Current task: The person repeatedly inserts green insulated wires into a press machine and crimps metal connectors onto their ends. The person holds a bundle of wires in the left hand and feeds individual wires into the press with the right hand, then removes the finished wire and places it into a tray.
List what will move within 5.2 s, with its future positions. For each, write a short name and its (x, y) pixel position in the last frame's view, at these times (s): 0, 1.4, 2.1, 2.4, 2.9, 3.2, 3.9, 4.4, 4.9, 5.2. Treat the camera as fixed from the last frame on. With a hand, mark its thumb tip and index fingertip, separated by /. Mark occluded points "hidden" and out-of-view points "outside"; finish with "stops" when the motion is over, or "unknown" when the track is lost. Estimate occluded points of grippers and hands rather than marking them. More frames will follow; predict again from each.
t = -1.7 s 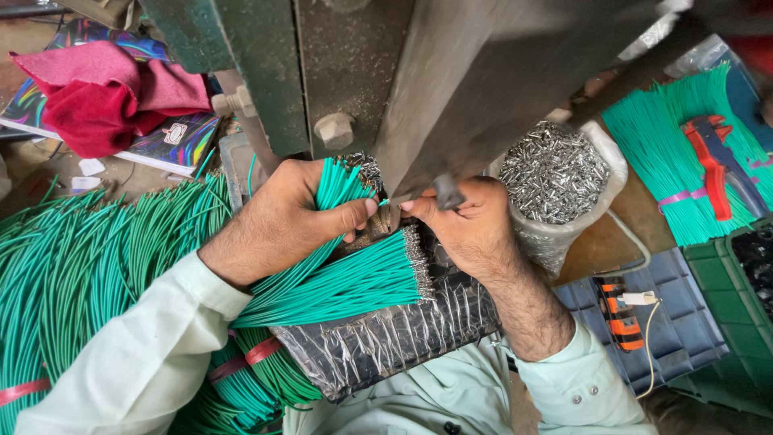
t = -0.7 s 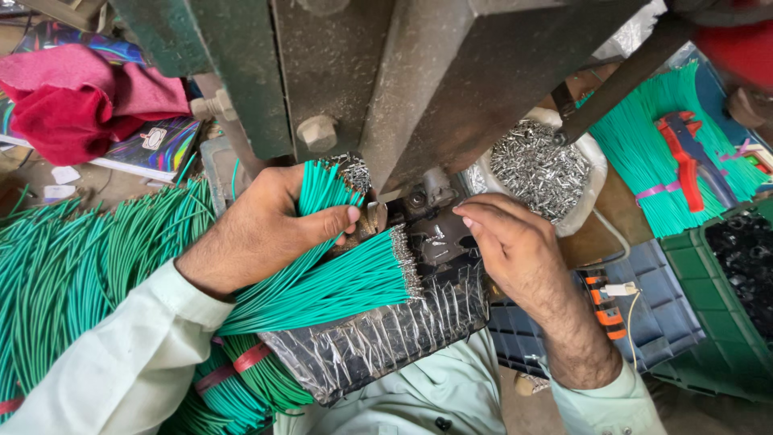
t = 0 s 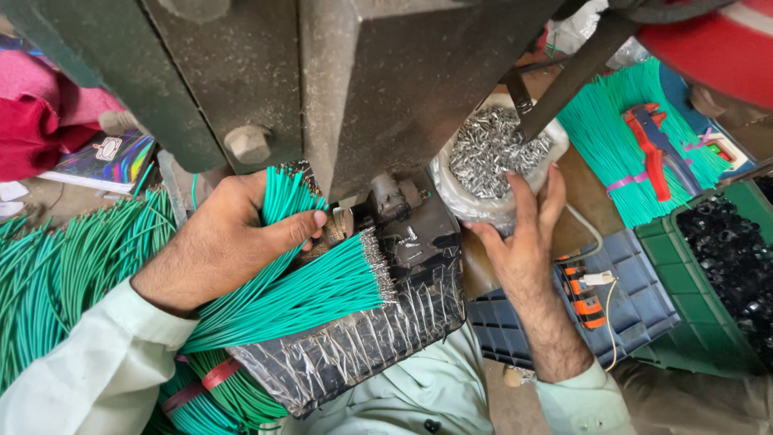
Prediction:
bundle of green wires: (286, 205) (284, 203) (288, 204) (291, 210) (285, 207) (281, 203) (298, 216) (284, 203) (284, 202) (289, 209)
plastic bag of metal connectors: (496, 157) (479, 142) stops
left hand: (317, 223)/(318, 223) (319, 216)/(314, 226) (325, 220)/(316, 229) (327, 233)/(330, 231) (325, 228)/(322, 230) (319, 218)/(317, 226) (332, 241)/(326, 241) (324, 219)/(322, 224) (320, 218)/(314, 229) (326, 230)/(325, 229)
right hand: (468, 228)/(510, 174) (378, 208)/(377, 206) (367, 211)/(369, 208) (404, 243)/(403, 232) (387, 206)/(377, 201) (362, 205)/(362, 201) (412, 245)/(413, 233) (377, 205)/(370, 198) (367, 208)/(378, 215) (411, 250)/(404, 235)

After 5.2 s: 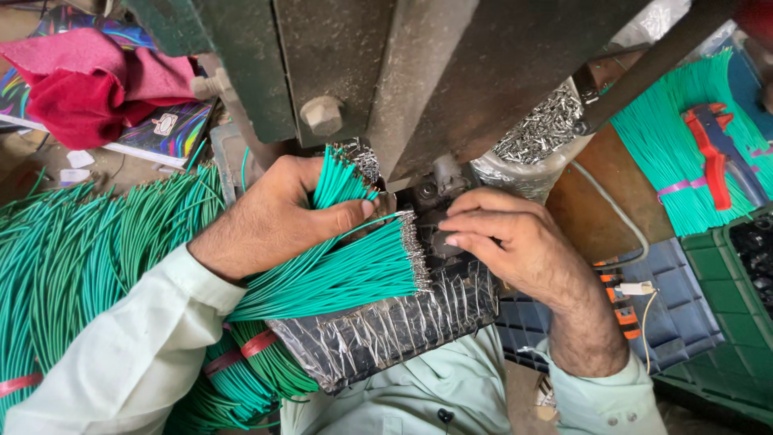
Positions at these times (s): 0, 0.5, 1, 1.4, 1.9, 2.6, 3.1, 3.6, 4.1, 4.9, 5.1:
small handful of metal connectors: hidden hidden hidden hidden (487, 213) (447, 244) stops
right hand: (452, 241)/(445, 225) (424, 194)/(421, 186) (411, 191)/(413, 194) (518, 151)/(514, 125) (496, 211)/(485, 201) (475, 212)/(468, 205) (406, 193)/(409, 192) (412, 205)/(414, 198) (434, 194)/(425, 188) (439, 218)/(431, 205) (467, 218)/(465, 202)

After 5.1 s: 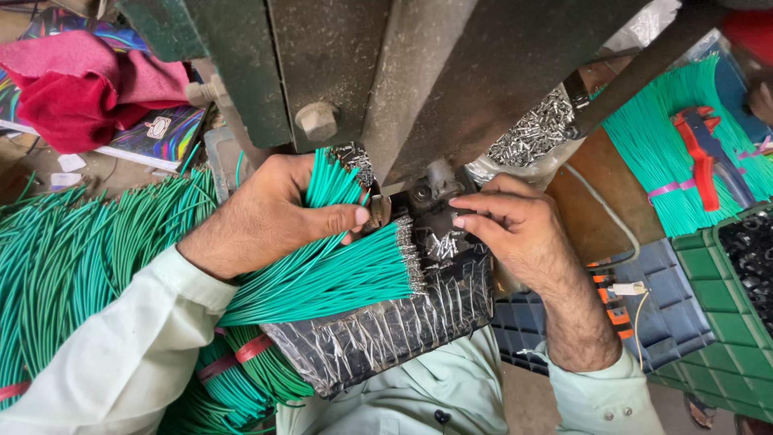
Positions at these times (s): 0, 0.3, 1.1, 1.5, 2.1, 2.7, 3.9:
left hand: (364, 218)/(358, 219) (362, 215)/(363, 212) (360, 203)/(351, 215) (354, 208)/(362, 207) (359, 205)/(352, 216) (360, 206)/(353, 215) (356, 207)/(359, 204)
right hand: (461, 220)/(458, 204) (462, 227)/(462, 215) (400, 200)/(412, 203) (431, 230)/(427, 216) (425, 199)/(414, 195) (406, 208)/(409, 203) (407, 199)/(405, 200)

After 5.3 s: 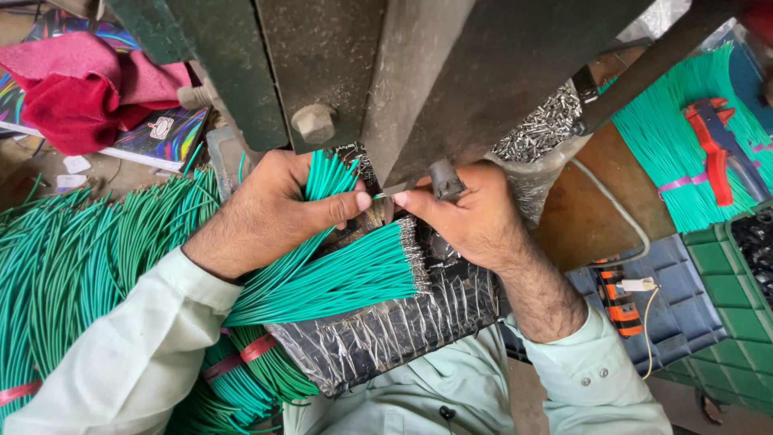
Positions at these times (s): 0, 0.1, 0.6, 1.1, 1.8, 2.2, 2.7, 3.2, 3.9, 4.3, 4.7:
left hand: (363, 202)/(355, 211) (356, 200)/(354, 212) (364, 212)/(362, 214) (361, 204)/(355, 215) (362, 210)/(361, 209) (360, 205)/(355, 212) (361, 205)/(350, 216) (361, 210)/(364, 211) (358, 205)/(353, 213) (359, 207)/(351, 219) (368, 225)/(361, 217)
right hand: (406, 205)/(414, 203) (414, 220)/(411, 206) (449, 205)/(443, 197) (406, 198)/(410, 198) (441, 260)/(442, 249) (422, 192)/(418, 189) (406, 195)/(411, 197) (473, 235)/(464, 220) (423, 194)/(415, 193) (404, 196)/(406, 189) (449, 224)/(438, 211)

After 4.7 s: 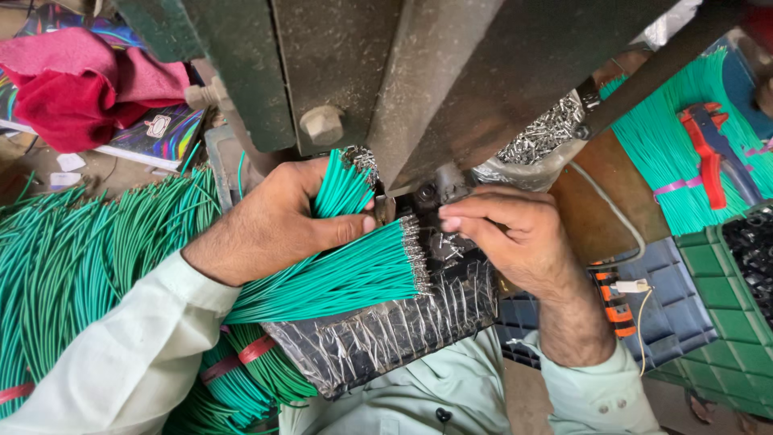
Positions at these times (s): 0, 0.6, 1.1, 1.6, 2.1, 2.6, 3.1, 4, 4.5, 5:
left hand: (370, 226)/(363, 218) (363, 207)/(355, 216) (359, 206)/(355, 217) (365, 209)/(364, 211) (362, 208)/(357, 219) (366, 210)/(362, 216) (367, 215)/(361, 215) (367, 222)/(364, 210) (367, 216)/(365, 215) (358, 207)/(353, 215)
right hand: (451, 226)/(440, 213) (418, 197)/(414, 188) (408, 196)/(417, 204) (445, 247)/(444, 234) (416, 197)/(414, 189) (411, 210)/(412, 203) (451, 216)/(447, 210) (418, 220)/(412, 207) (459, 224)/(452, 219) (412, 193)/(409, 188)

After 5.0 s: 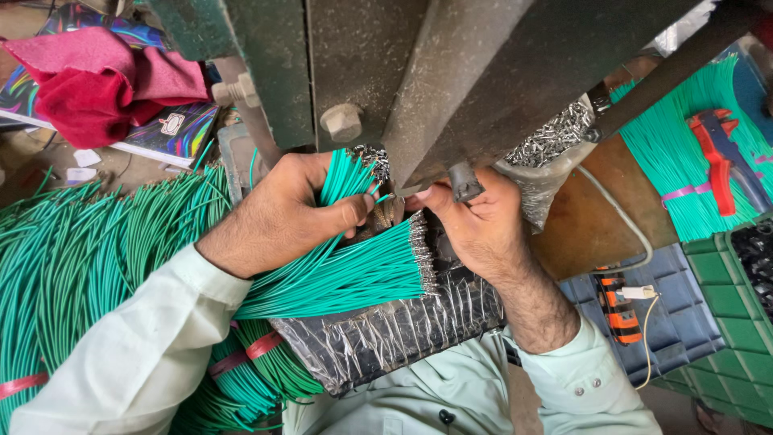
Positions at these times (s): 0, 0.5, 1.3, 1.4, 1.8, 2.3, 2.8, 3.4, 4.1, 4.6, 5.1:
bundle of green wires: (344, 186) (344, 185) (343, 186) (344, 184) (344, 184) (348, 187) (343, 185) (341, 187) (343, 187) (344, 184) (356, 204)
left hand: (367, 206)/(362, 213) (372, 207)/(368, 210) (372, 207)/(371, 210) (371, 205)/(370, 210) (371, 204)/(367, 208) (371, 210)/(372, 210) (367, 208)/(360, 216) (369, 208)/(369, 210) (372, 207)/(368, 211) (369, 206)/(364, 212) (376, 236)/(375, 218)
right hand: (420, 193)/(417, 188) (416, 206)/(416, 201) (446, 195)/(442, 189) (429, 196)/(425, 190) (417, 197)/(417, 193) (466, 243)/(455, 230) (434, 196)/(428, 192) (420, 211)/(422, 207) (447, 199)/(441, 196) (413, 197)/(419, 200) (515, 149)/(512, 134)

